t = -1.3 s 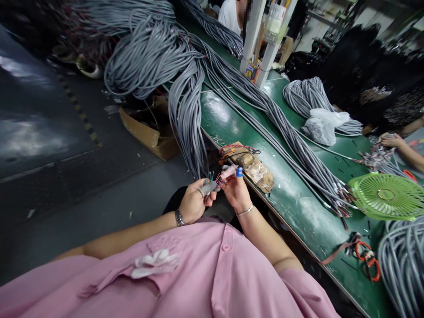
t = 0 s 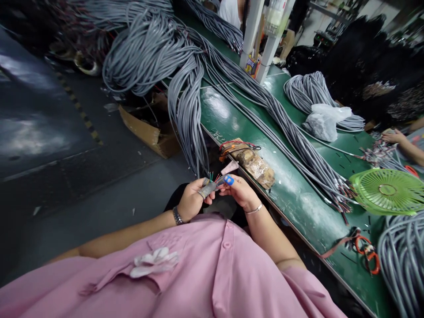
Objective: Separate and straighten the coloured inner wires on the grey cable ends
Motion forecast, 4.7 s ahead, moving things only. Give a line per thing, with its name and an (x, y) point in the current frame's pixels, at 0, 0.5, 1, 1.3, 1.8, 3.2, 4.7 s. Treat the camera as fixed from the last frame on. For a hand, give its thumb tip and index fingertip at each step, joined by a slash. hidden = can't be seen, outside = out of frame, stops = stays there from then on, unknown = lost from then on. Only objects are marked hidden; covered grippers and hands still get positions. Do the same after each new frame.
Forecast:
left hand: (214, 186)/(213, 191) (221, 195)/(220, 199) (221, 189)/(219, 193) (218, 192)/(218, 197) (214, 187)/(215, 190) (218, 179)/(218, 185) (218, 179)/(219, 185)
right hand: (226, 178)/(222, 183) (221, 187)/(220, 188) (222, 184)/(222, 185) (217, 185)/(219, 186) (217, 184)/(218, 184) (239, 165)/(227, 169) (238, 164)/(230, 168)

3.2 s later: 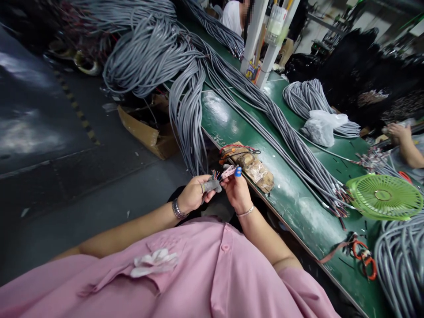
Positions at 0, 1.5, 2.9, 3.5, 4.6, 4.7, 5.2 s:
left hand: (218, 183)/(218, 189) (218, 183)/(219, 189) (215, 181)/(215, 187) (215, 181)/(215, 186) (217, 182)/(217, 188) (215, 182)/(216, 188) (217, 193)/(214, 200)
right hand: (239, 168)/(228, 172) (238, 167)/(230, 172) (242, 167)/(228, 171) (242, 165)/(228, 168) (238, 168)/(228, 171) (239, 169)/(227, 172) (219, 189)/(220, 187)

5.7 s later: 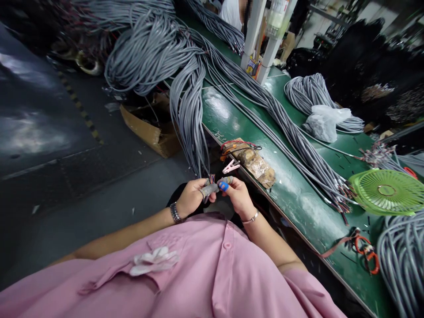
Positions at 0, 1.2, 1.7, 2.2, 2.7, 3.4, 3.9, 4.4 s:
grey cable with coloured wire ends: (212, 184) (214, 177) (211, 175) (213, 174) (213, 175) hidden hidden hidden
left hand: (216, 188)/(215, 195) (217, 180)/(218, 185) (213, 179)/(214, 179) (215, 177)/(215, 179) (215, 180)/(215, 181) (216, 188)/(218, 187) (212, 176)/(216, 175) unknown
right hand: (220, 184)/(220, 183) (242, 163)/(228, 167) (237, 165)/(229, 168) (236, 166)/(231, 167) (236, 166)/(230, 167) (239, 174)/(233, 176) (280, 192)/(272, 189) (286, 174)/(281, 171)

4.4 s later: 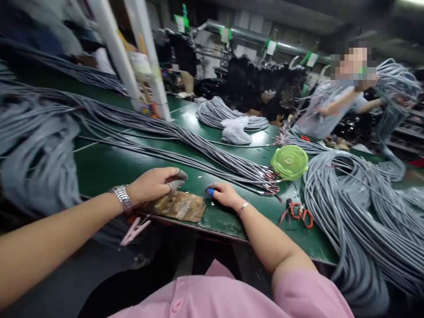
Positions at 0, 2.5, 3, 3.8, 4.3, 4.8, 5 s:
bunch of grey cables with white sleeves: (264, 188) outside outside outside outside outside outside
right hand: (209, 192)/(204, 192) (217, 187)/(217, 182) (220, 184)/(221, 179) (179, 228)/(176, 218) outside (104, 265)/(100, 266) outside/(48, 297)

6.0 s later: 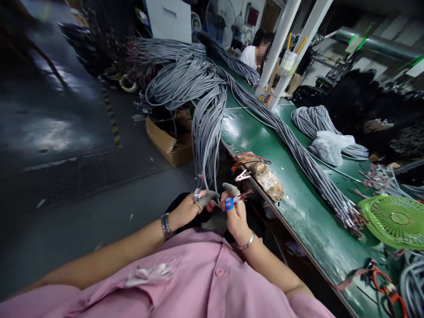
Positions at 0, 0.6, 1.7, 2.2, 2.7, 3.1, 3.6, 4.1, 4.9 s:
bunch of grey cables with white sleeves: (200, 194) (207, 202) (199, 189) (212, 191) (207, 182) (211, 187) (207, 186) (205, 186) (204, 186)
left hand: (212, 198)/(214, 207) (214, 207)/(211, 215) (212, 196)/(218, 202) (223, 202)/(218, 210) (221, 191)/(217, 198) (221, 198)/(216, 205) (221, 197)/(219, 204) (219, 194)/(216, 201) (218, 195)/(216, 201)
right hand: (228, 199)/(221, 192) (223, 194)/(219, 189) (223, 193)/(222, 191) (221, 194)/(223, 194) (225, 194)/(227, 196) (223, 191)/(225, 191) stops

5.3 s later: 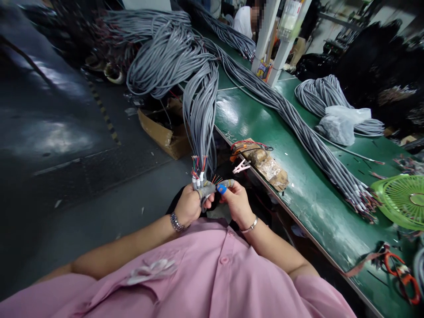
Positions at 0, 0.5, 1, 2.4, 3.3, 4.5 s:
bunch of grey cables with white sleeves: (198, 180) (197, 179) (211, 175) (211, 170) (210, 172) (214, 170)
left hand: (213, 187)/(212, 195) (212, 188)/(210, 194) (222, 185)/(221, 191) (226, 180)/(223, 186) (225, 182)/(223, 188) (231, 180)/(227, 186)
right hand: (219, 187)/(222, 188) (218, 190)/(221, 193) (253, 171)/(238, 173) (249, 163)/(239, 165) stops

